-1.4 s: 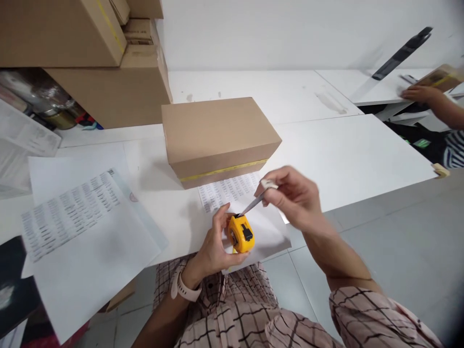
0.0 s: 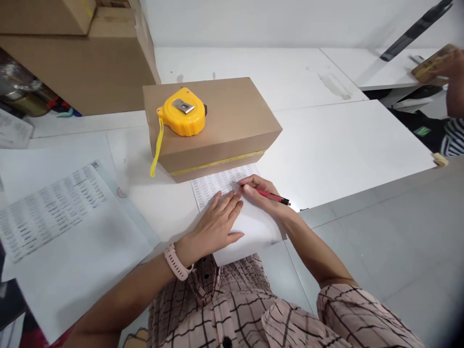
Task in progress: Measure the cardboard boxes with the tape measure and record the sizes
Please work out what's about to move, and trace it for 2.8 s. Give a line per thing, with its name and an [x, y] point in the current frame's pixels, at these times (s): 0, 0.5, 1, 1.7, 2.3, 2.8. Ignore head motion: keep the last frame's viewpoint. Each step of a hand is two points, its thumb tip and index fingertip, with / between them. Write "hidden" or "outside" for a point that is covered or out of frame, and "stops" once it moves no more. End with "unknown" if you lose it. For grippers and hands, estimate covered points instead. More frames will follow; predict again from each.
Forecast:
left hand: [243, 232]/[244, 204] [239, 228]/[242, 207] [238, 223]/[240, 207] stops
right hand: [246, 185]/[243, 187] [239, 182]/[252, 191] stops

